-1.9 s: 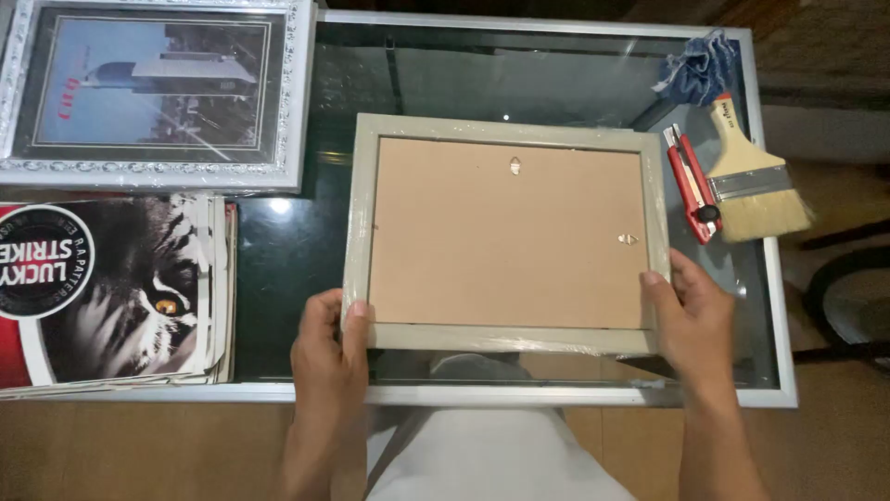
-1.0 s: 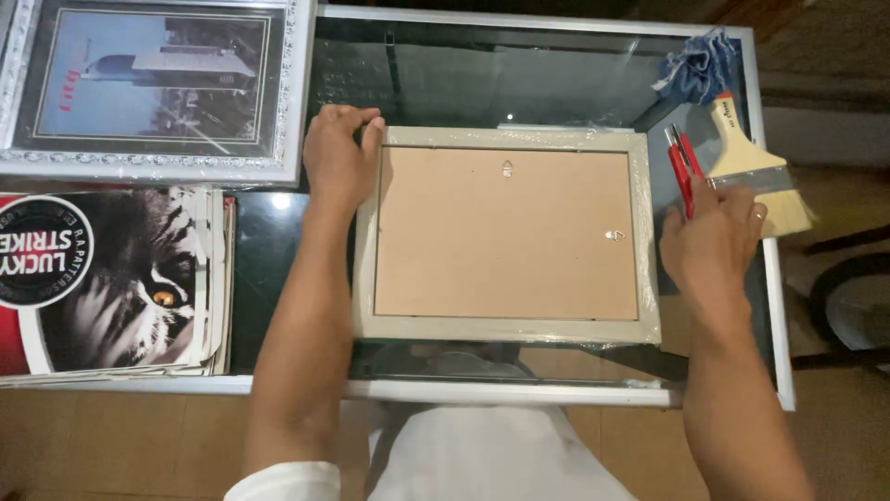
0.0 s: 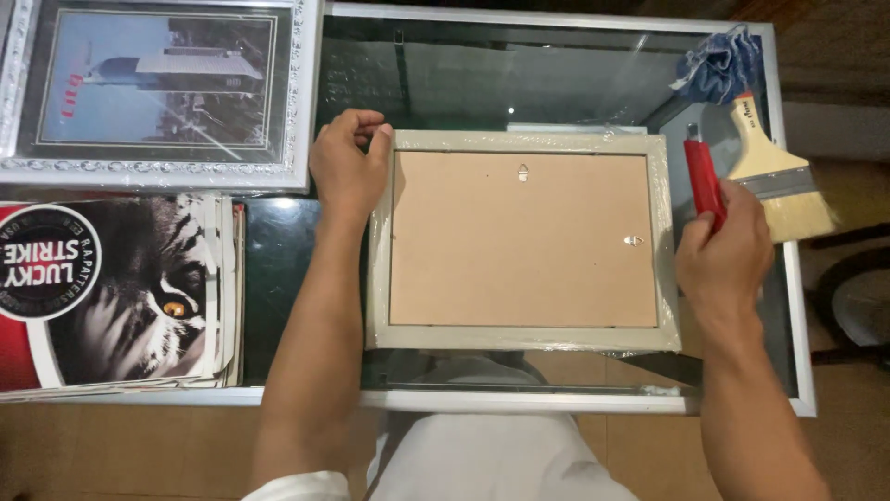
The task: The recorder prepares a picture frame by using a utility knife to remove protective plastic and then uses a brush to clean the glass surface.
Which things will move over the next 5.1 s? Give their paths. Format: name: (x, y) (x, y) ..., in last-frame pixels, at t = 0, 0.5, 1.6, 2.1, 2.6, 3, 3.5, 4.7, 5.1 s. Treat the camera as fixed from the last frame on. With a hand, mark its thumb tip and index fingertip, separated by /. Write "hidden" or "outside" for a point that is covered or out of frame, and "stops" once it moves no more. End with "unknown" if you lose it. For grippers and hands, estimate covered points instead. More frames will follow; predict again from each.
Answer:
red utility knife: (705, 185) (677, 177) (448, 322) (459, 155) (457, 150) (608, 152) (719, 179) (567, 253) (439, 315)
right hand: (709, 220)/(724, 184) (680, 211)/(697, 170) (475, 342)/(434, 309) (496, 155)/(465, 147) (501, 145)/(462, 137) (652, 148)/(621, 138) (758, 186)/(744, 164) (593, 274)/(579, 240) (487, 322)/(446, 317)

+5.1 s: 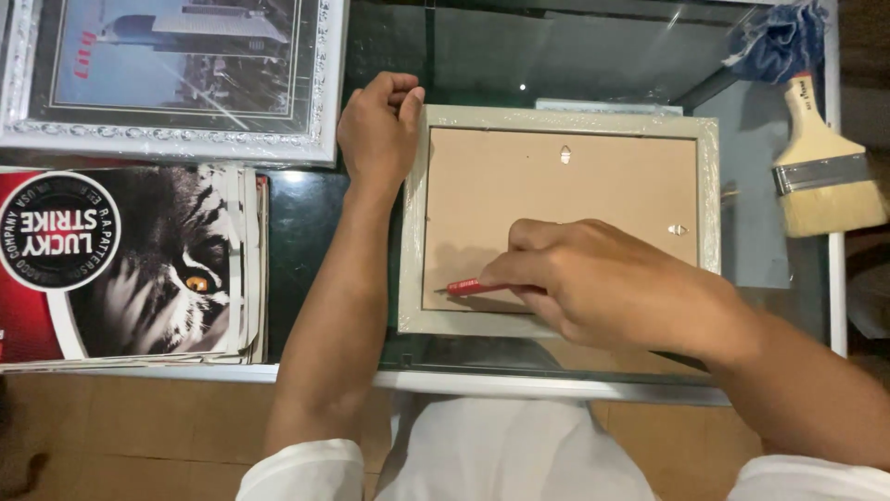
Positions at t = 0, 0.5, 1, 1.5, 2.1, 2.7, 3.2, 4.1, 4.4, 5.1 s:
red utility knife: (480, 285) (582, 302) (761, 319) (494, 143) (469, 144) (466, 247) (456, 312) (715, 326) (751, 322) (471, 111)
right hand: (529, 295)/(486, 288) (641, 315)/(600, 304) (831, 326)/(781, 310) (522, 150)/(504, 129) (494, 151)/(477, 137) (489, 261)/(473, 241) (504, 344)/(469, 319) (812, 351)/(752, 331) (831, 337)/(781, 325) (516, 107)/(476, 106)

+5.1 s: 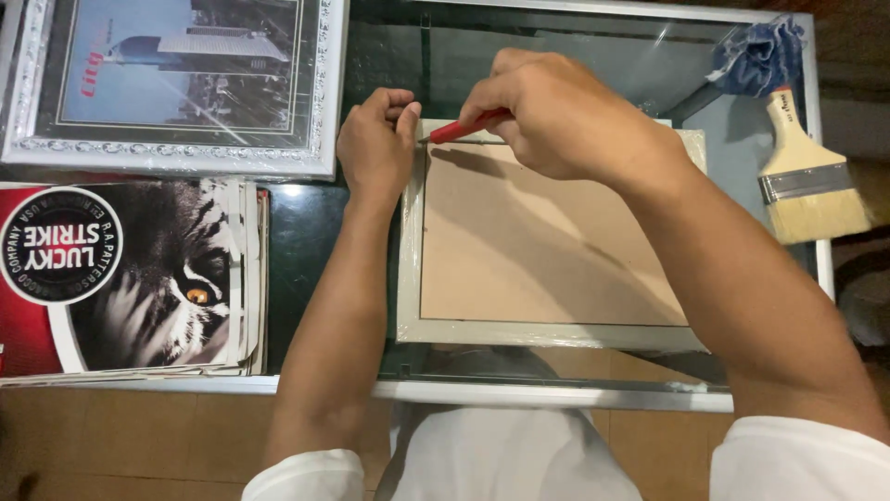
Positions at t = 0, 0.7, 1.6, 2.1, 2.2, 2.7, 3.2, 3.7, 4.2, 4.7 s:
red utility knife: (464, 127) (634, 131) (492, 131) (531, 131) (553, 132) (710, 143) (742, 158) (758, 315) (509, 184) (483, 316)
right hand: (508, 122)/(470, 122) (673, 125)/(647, 124) (528, 129)/(490, 126) (564, 124)/(535, 128) (586, 124)/(558, 124) (760, 142)/(734, 132) (781, 154)/(778, 138) (796, 326)/(778, 302) (529, 203)/(514, 168) (510, 336)/(481, 297)

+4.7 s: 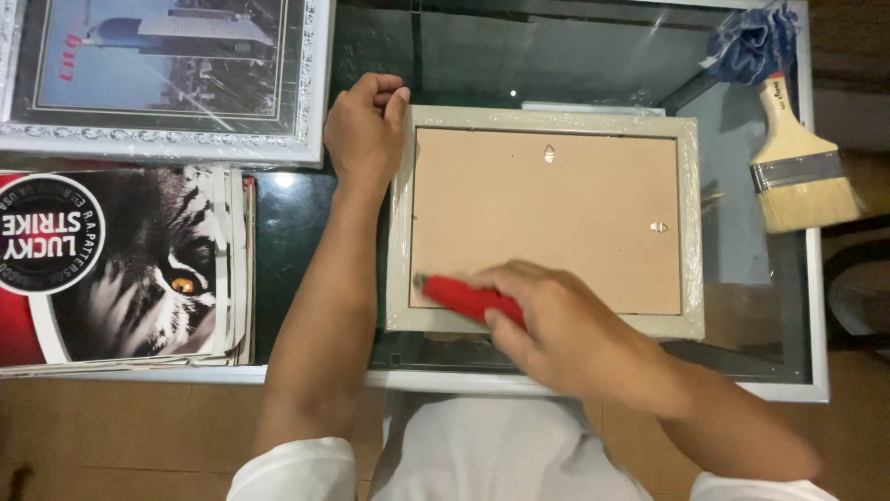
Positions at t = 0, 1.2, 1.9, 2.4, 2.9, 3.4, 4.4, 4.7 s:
red utility knife: (470, 299) (795, 206) stops
left hand: (399, 96)/(396, 91) (448, 131)/(448, 117) (453, 139)/(453, 131) (433, 146)/(430, 128) (413, 216)/(405, 208) (435, 296)/(447, 298) (411, 224)/(398, 238) (409, 226)/(401, 229)
right hand: (499, 322)/(470, 284) (615, 140)/(616, 132) (609, 146)/(615, 140) (640, 169)/(646, 154) (675, 224)/(680, 233) (646, 306)/(642, 294) (686, 237)/(700, 247) (681, 230)/(688, 239)

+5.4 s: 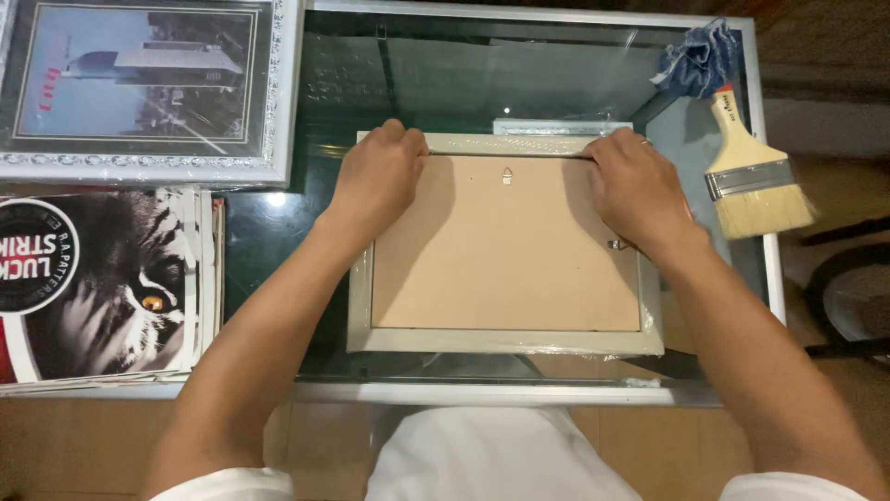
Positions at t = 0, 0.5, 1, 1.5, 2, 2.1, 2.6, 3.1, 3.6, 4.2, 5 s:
left hand: (415, 161)/(417, 153) (423, 154)/(427, 150) (367, 222)/(359, 227) (373, 234)/(366, 242) (404, 319)/(402, 329) (406, 314)/(401, 328) (378, 258)/(370, 272) (367, 225)/(362, 233) (423, 159)/(423, 142) (415, 157)/(418, 153) (378, 242)/(370, 240)
right hand: (594, 165)/(591, 155) (592, 156)/(595, 162) (647, 232)/(657, 237) (653, 245)/(646, 245) (598, 331)/(603, 336) (602, 331)/(610, 336) (640, 262)/(643, 259) (650, 225)/(646, 229) (593, 157)/(599, 152) (585, 165)/(588, 167) (631, 248)/(635, 249)

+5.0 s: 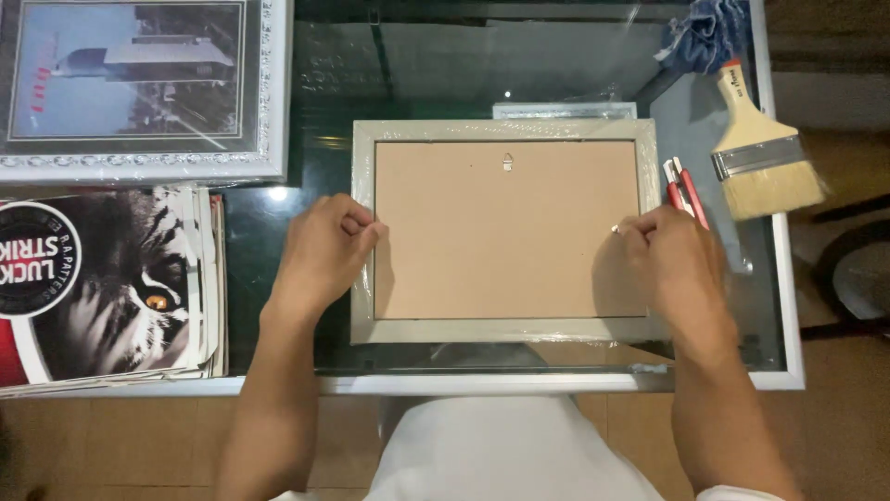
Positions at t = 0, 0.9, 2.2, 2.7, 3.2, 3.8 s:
brown backing board: (509, 230) (521, 232) (503, 19) (498, 32) stops
clear plastic film: hidden hidden (509, 236) (509, 236) (492, 218) (500, 115)
left hand: (374, 233)/(366, 232) (376, 233)/(368, 237) (392, 68)/(378, 27) (389, 62)/(375, 31) (419, 277)/(400, 278) (405, 144)/(378, 92)
right hand: (631, 235)/(634, 235) (652, 227)/(656, 188) (604, 63)/(636, 26) (611, 73)/(628, 49) (561, 277)/(572, 284) (612, 148)/(624, 109)

